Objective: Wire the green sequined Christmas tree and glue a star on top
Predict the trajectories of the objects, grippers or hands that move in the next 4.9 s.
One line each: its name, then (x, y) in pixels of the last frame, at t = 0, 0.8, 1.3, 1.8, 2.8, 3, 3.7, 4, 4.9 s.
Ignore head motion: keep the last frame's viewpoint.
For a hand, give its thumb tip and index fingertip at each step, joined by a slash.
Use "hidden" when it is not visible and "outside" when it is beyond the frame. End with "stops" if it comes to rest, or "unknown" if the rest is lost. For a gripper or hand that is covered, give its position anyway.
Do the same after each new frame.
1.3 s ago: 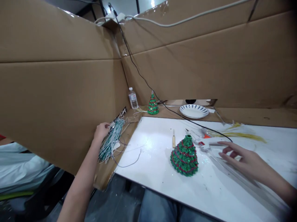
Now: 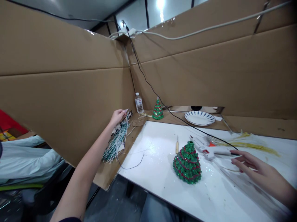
clear star topper with wire: (127, 112) (113, 82) (112, 87) (112, 89) (119, 89) (136, 80) (210, 45) (227, 57) (230, 49)
left hand: (126, 111)/(126, 111) (113, 77)/(113, 79) (109, 82)/(111, 82) (107, 85)/(111, 85) (114, 104)/(114, 103) (118, 109)/(119, 111) (124, 105)/(124, 106) unknown

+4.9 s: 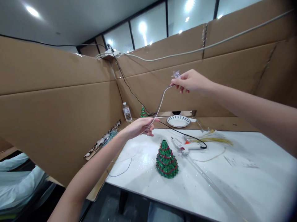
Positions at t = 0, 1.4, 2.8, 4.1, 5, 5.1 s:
clear star topper with wire: (176, 75) (212, 144) (212, 143) (207, 148) stops
left hand: (153, 119)/(159, 121) (169, 132)/(169, 137) (159, 145)/(166, 142) (164, 137)/(164, 139) stops
right hand: (170, 81)/(171, 87) (171, 122)/(174, 126) (169, 127)/(172, 131) (164, 135)/(166, 138) stops

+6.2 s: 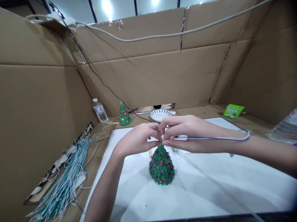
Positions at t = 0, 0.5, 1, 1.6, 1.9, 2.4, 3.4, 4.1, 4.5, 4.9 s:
clear star topper with wire: (232, 154) (233, 156) (234, 156) (238, 156) (232, 154) (218, 152) (214, 127) (224, 108) (219, 110) (214, 105)
left hand: (163, 143)/(162, 145) (160, 143)/(161, 146) (160, 143)/(161, 145) (163, 146)/(166, 149) (158, 145)/(165, 143) (164, 144)/(163, 147) (167, 141)/(166, 144) (170, 141)/(171, 139) (168, 141)/(167, 144) (165, 143)/(164, 146)
right hand: (167, 142)/(169, 146) (168, 144)/(169, 148) (167, 144)/(170, 148) (171, 143)/(174, 148) (169, 141)/(171, 146) (161, 141)/(165, 143) (164, 132)/(172, 130) (168, 108)/(182, 125) (161, 114)/(172, 128) (161, 130)/(170, 133)

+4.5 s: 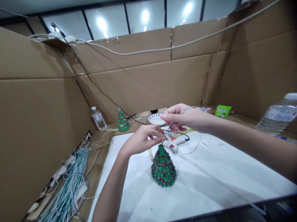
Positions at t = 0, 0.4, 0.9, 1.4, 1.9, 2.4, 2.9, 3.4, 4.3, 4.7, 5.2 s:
clear star topper with wire: (206, 110) (201, 106) (190, 102) (199, 104) (190, 112) (184, 111) (175, 114) (172, 118) (162, 130) (163, 132) (161, 133)
left hand: (168, 140)/(166, 143) (165, 142)/(165, 146) (165, 143)/(163, 148) (165, 144)/(167, 146) (176, 144)/(175, 139) (169, 144)/(168, 144) (171, 135)/(170, 140) (163, 141)/(163, 143) (161, 139)/(161, 139) (164, 141)/(162, 142) (163, 139)/(160, 139)
right hand: (160, 116)/(170, 127) (160, 130)/(168, 133) (159, 114)/(159, 124) (185, 104)/(180, 112) (171, 111)/(171, 121) (174, 114)/(178, 113) (170, 117)/(168, 117) (173, 119)/(170, 117) (164, 130)/(162, 132) (164, 128)/(162, 132) (160, 133)/(159, 136)

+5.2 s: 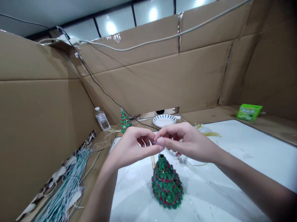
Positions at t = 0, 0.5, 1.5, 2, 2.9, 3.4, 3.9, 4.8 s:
green sequined Christmas tree: (167, 183) (166, 184) (156, 168) (140, 137) (118, 120) (113, 120) (122, 122) (125, 134)
clear star topper with wire: (160, 141) (160, 143) (148, 113) (120, 90) (85, 106) (75, 108) (88, 103) (106, 91)
left hand: (162, 149)/(159, 148) (166, 150)/(162, 152) (157, 143)/(158, 123) (140, 122)/(136, 109) (98, 104)/(112, 106) (94, 104)/(106, 107) (108, 106)/(114, 109) (120, 115)/(123, 111)
right hand: (157, 142)/(156, 144) (165, 173)/(159, 154) (147, 141)/(139, 134) (134, 104)/(139, 112) (126, 129)/(139, 127) (135, 132)/(139, 137) (139, 129)/(141, 140) (149, 155)/(148, 155)

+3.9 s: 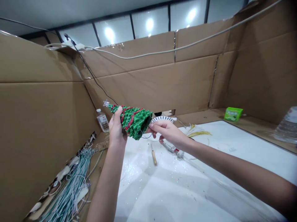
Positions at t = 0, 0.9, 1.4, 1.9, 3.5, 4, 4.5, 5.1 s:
green sequined Christmas tree: (132, 120) (137, 129) (137, 131) (138, 132) (157, 162) (160, 165) stops
clear star topper with wire: (106, 104) (119, 94) (123, 92) (130, 95) (165, 135) (160, 139) (157, 139) (156, 138)
left hand: (121, 106)/(124, 109) (134, 113)/(133, 111) (138, 119)/(135, 110) (144, 126)/(138, 113) (165, 165)/(166, 148) (166, 165)/(164, 150) (157, 142)/(155, 139) (159, 135)/(157, 138)
right hand: (148, 126)/(148, 135) (154, 148)/(153, 150) (141, 154)/(140, 153) unknown

